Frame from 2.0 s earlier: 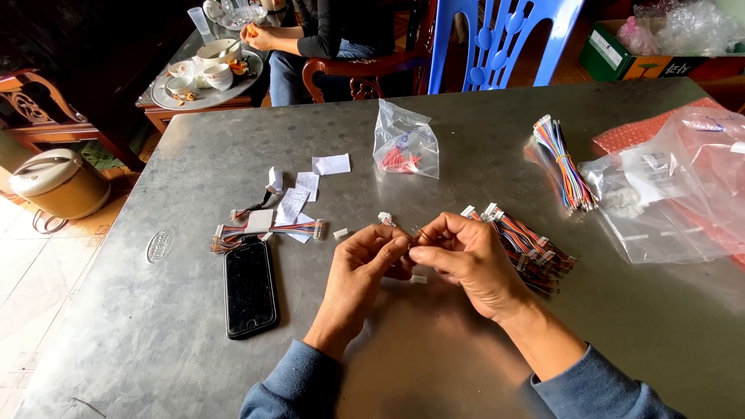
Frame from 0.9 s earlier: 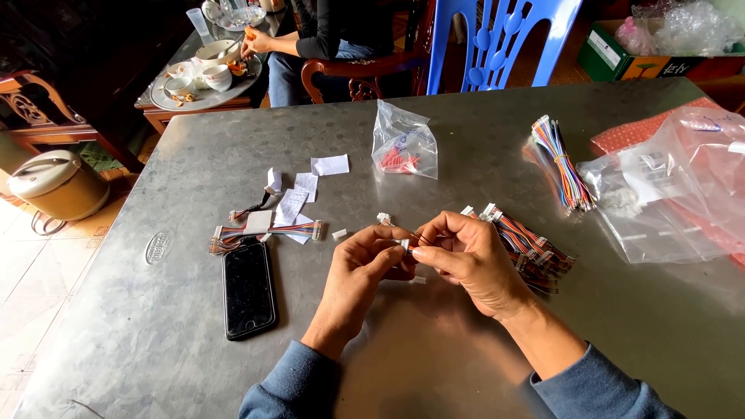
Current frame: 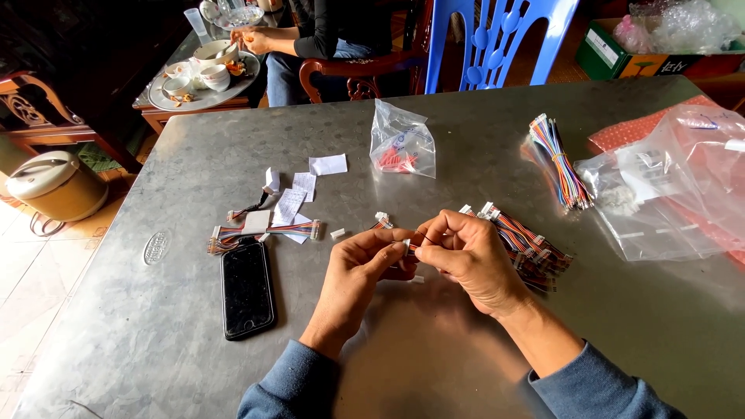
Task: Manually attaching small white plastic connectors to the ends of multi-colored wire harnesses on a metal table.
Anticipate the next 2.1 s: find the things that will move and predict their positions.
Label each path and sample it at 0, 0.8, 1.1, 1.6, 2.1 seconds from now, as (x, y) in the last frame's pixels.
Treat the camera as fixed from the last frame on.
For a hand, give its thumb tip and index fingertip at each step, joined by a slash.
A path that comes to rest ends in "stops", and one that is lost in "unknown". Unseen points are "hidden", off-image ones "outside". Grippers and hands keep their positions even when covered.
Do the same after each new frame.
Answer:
multi-colored wire harness with white connector: (419, 244) (418, 247) (418, 247) (416, 249) (457, 257)
left hand: (405, 244)/(414, 236) (407, 247)/(412, 238) (407, 245)/(413, 238) (407, 246)/(415, 239) (361, 231)/(366, 216)
right hand: (419, 256)/(427, 255) (421, 253)/(429, 253) (425, 258)/(429, 255) (423, 260)/(427, 257) (441, 243)/(443, 241)

